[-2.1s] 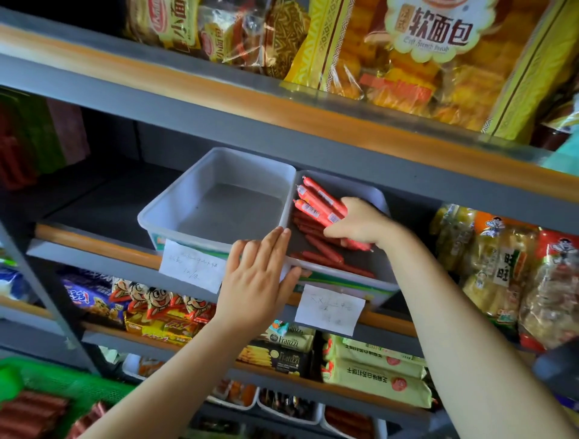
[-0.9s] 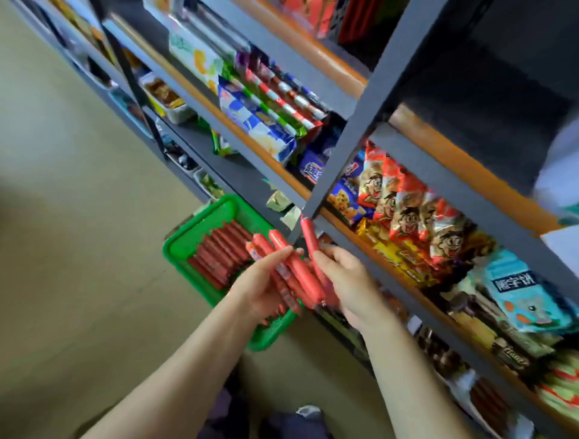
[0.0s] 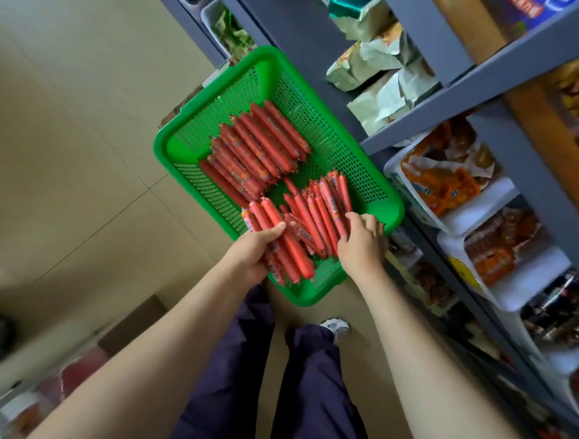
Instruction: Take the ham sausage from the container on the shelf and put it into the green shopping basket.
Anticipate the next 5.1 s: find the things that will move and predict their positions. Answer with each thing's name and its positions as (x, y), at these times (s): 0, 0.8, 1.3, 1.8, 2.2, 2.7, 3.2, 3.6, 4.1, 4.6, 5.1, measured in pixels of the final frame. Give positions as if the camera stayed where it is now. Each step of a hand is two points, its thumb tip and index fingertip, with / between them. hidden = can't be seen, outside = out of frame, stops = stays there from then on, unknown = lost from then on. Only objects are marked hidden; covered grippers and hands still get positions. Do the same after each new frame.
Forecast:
bunch of red ham sausages: (279, 241) (262, 188) (227, 169) (220, 171) hidden hidden hidden hidden hidden hidden hidden
left hand: (286, 228)/(295, 227) (270, 183)/(274, 185) (225, 212)/(188, 182) (234, 207)/(237, 214) unknown
right hand: (347, 236)/(347, 217) (283, 206)/(286, 192) (241, 189)/(249, 176) (285, 176)/(280, 167) unknown

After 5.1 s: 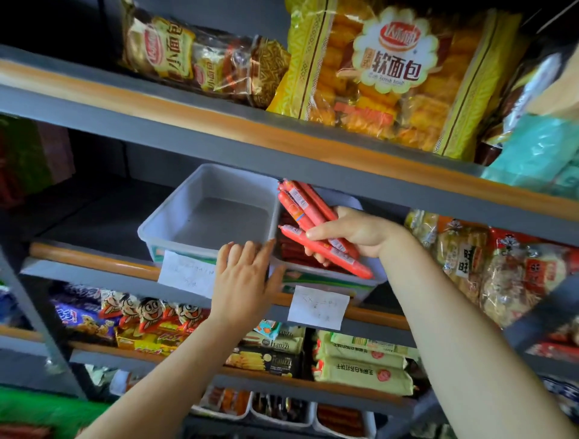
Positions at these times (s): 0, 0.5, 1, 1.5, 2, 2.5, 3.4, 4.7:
bunch of red ham sausages: (318, 226) (94, 344) outside outside outside outside outside outside
left hand: (279, 260)/(269, 242) (93, 324)/(131, 322) outside outside outside outside outside outside
right hand: (307, 238)/(301, 235) (79, 359)/(103, 350) outside outside outside outside outside outside

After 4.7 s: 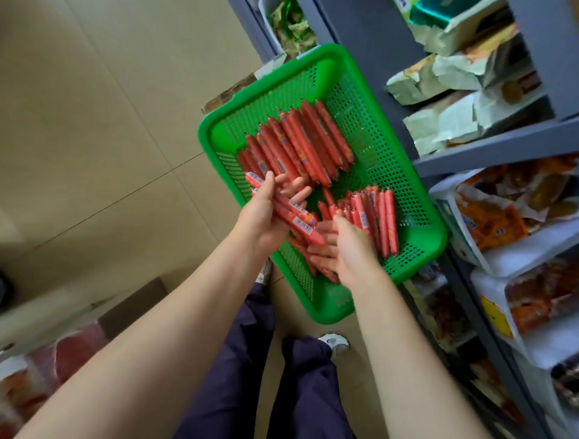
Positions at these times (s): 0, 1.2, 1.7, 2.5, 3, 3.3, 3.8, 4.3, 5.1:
left hand: (273, 174)/(288, 181) (444, 275)/(450, 272) unknown
right hand: (333, 218)/(316, 226) (497, 283)/(490, 278) unknown

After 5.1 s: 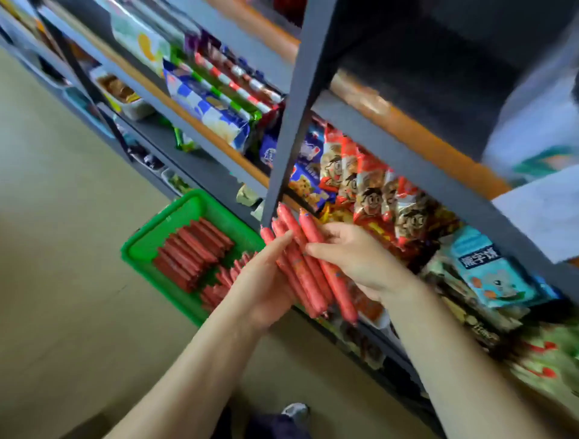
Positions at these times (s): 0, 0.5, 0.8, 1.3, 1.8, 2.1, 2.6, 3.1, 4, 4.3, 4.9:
bunch of red ham sausages: (308, 264) (223, 278) (225, 285) (248, 292) (229, 296) (204, 280) (191, 263) (178, 253) hidden hidden hidden
left hand: (292, 232)/(318, 236) (221, 269)/(237, 274) (223, 272)/(238, 279) (232, 282)/(238, 286) (233, 278)/(239, 289) (202, 263)/(211, 267) (198, 263)/(201, 264) (166, 303)/(152, 283) (260, 240)/(268, 235) outside outside
right hand: (307, 250)/(301, 242) (240, 255)/(235, 247) (219, 282)/(222, 270) (247, 290)/(247, 282) (228, 288)/(221, 284) (219, 281)/(213, 282) (200, 274)/(200, 269) (193, 265)/(192, 265) (311, 239)/(300, 238) outside outside

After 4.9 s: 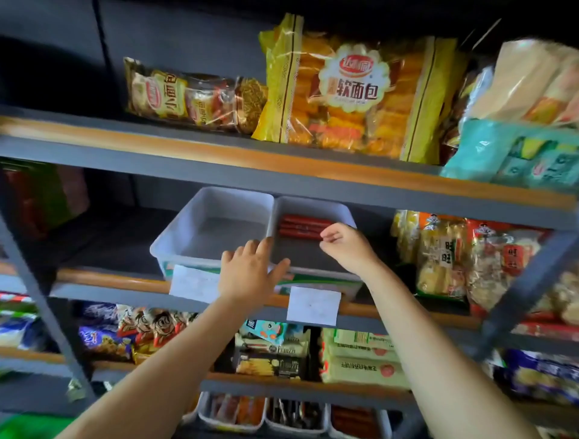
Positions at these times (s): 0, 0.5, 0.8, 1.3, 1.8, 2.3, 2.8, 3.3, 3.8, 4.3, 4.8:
bunch of red ham sausages: (306, 227) (301, 226) (305, 233) (308, 249) (303, 229) (171, 290) outside outside outside hidden hidden
left hand: (287, 256)/(270, 240) (284, 261)/(260, 247) (284, 257)/(261, 243) (285, 258)/(263, 244) (283, 259)/(263, 243) (141, 295)/(162, 295) outside outside outside (97, 325)/(99, 319) (287, 274)/(272, 256)
right hand: (320, 243)/(319, 235) (297, 234)/(308, 216) (301, 241)/(312, 223) (299, 260)/(312, 248) (300, 236)/(297, 241) (154, 296)/(150, 302) outside outside outside (115, 324)/(102, 326) (303, 269)/(312, 257)

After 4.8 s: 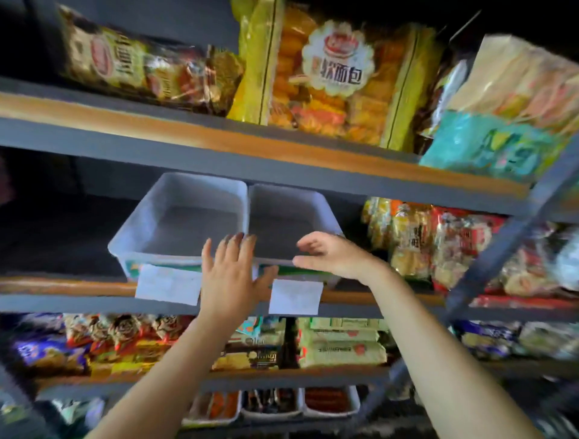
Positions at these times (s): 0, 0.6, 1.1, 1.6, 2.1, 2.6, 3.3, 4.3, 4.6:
bunch of red ham sausages: hidden hidden (293, 250) (295, 254) (300, 248) (301, 237) (127, 398) outside outside
left hand: (271, 267)/(253, 249) (261, 262)/(245, 244) (260, 258)/(244, 244) (261, 259)/(244, 243) (258, 260)/(244, 244) (261, 261)/(245, 245) (110, 384)/(139, 379) outside outside
right hand: (290, 261)/(295, 248) (285, 279)/(283, 279) (283, 275)/(283, 266) (289, 279)/(284, 271) (294, 268)/(287, 260) (295, 258)/(290, 239) (108, 393)/(115, 386) outside outside

